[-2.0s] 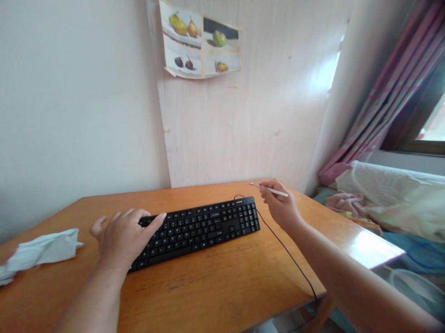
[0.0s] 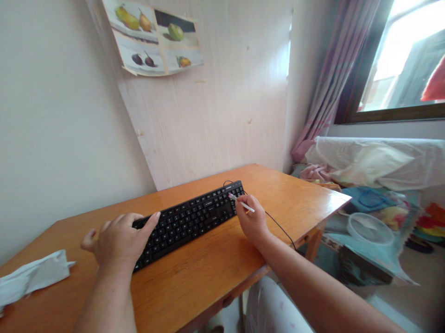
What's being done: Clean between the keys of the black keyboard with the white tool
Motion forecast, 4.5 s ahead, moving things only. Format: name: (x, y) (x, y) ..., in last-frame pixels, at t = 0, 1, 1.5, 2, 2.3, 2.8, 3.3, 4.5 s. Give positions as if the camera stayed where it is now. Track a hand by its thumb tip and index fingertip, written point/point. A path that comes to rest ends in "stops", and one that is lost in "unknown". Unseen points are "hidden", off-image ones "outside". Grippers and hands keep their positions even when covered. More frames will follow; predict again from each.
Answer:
small white cleaning brush: (241, 203) (235, 207) (238, 203) (227, 210) (237, 202) (241, 209) (239, 211) (236, 212)
right hand: (240, 204)/(238, 206) (233, 208)/(231, 209) (236, 205)/(234, 205) (226, 214)/(223, 210) (236, 204)/(233, 203) (240, 210)/(238, 213) (238, 212)/(237, 215) (236, 214)/(235, 217)

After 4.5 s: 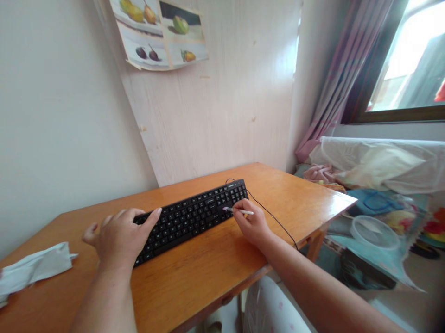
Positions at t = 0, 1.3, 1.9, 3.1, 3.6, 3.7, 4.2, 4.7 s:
small white cleaning brush: (238, 211) (239, 213) (227, 205) (233, 220) (233, 220) (230, 220) (235, 214) (230, 212)
right hand: (238, 212)/(236, 215) (236, 213)/(236, 217) (228, 210)/(222, 205) (232, 221)/(229, 226) (231, 221)/(228, 225) (228, 222)/(225, 225) (232, 213)/(232, 217) (230, 217)/(225, 213)

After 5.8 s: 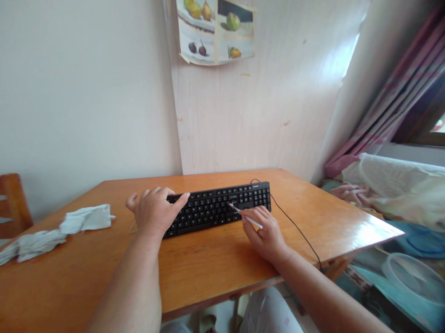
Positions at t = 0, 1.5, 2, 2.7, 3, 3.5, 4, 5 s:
black keyboard: (213, 207) (215, 207) (217, 213) stops
small white cleaning brush: (245, 216) (272, 196) (265, 190) (258, 196) (258, 196) (261, 196) (262, 191) (233, 194)
left hand: (186, 195)/(175, 200) (186, 195)/(174, 201) (193, 197)/(181, 207) (194, 205)/(181, 220) (193, 201)/(181, 214) (179, 187)/(176, 204) (153, 189)/(164, 203) (170, 191)/(176, 206)
right hand: (247, 221)/(240, 218) (266, 201)/(262, 191) (260, 195)/(258, 187) (254, 200)/(250, 194) (254, 200)/(250, 195) (256, 199)/(253, 194) (258, 193)/(255, 187) (228, 193)/(229, 197)

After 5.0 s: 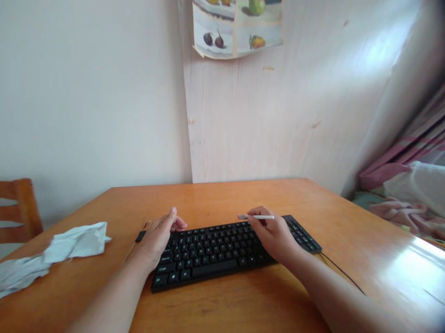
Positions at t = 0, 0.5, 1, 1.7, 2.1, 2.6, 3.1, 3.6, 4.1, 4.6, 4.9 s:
small white cleaning brush: (255, 217) (256, 222) (261, 225) (261, 219) (262, 224) (269, 217) (251, 224) (256, 228) (260, 231) stops
right hand: (249, 216)/(249, 221) (252, 223)/(252, 230) (259, 226)/(259, 233) (256, 217)/(255, 227) (257, 222)/(263, 234) (263, 213)/(266, 224) (247, 226)/(241, 228) (251, 228)/(255, 237) (256, 229)/(262, 240) (256, 224)/(262, 241) (254, 228)/(262, 243)

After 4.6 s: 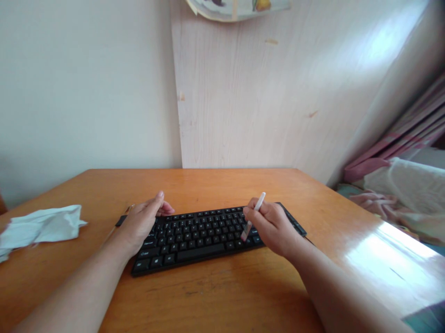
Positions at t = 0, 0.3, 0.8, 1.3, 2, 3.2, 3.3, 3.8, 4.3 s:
small white cleaning brush: (253, 216) (251, 218) (251, 221) (255, 221) (262, 210) (239, 213) (238, 213) (240, 220) (244, 225)
right hand: (246, 209)/(251, 226) (243, 214)/(250, 229) (243, 216)/(251, 231) (248, 216)/(259, 230) (258, 205)/(265, 219) (235, 212)/(233, 218) (234, 213)/(231, 219) (236, 219)/(237, 228) (240, 224)/(244, 234)

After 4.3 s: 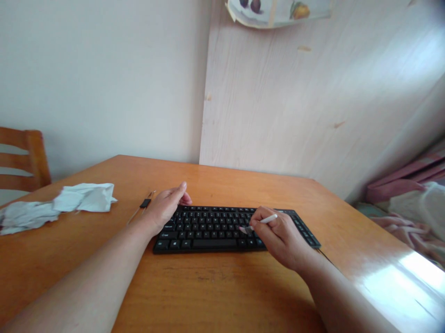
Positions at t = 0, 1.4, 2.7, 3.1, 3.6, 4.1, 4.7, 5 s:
small white cleaning brush: (259, 224) (242, 217) (258, 230) (262, 226) (258, 231) (257, 219) (239, 219) (245, 223)
right hand: (255, 222)/(258, 233) (240, 218)/(233, 216) (254, 227)/(259, 239) (257, 221)/(259, 237) (251, 226)/(252, 243) (252, 216)/(250, 224) (237, 220)/(232, 222) (242, 221)/(241, 231)

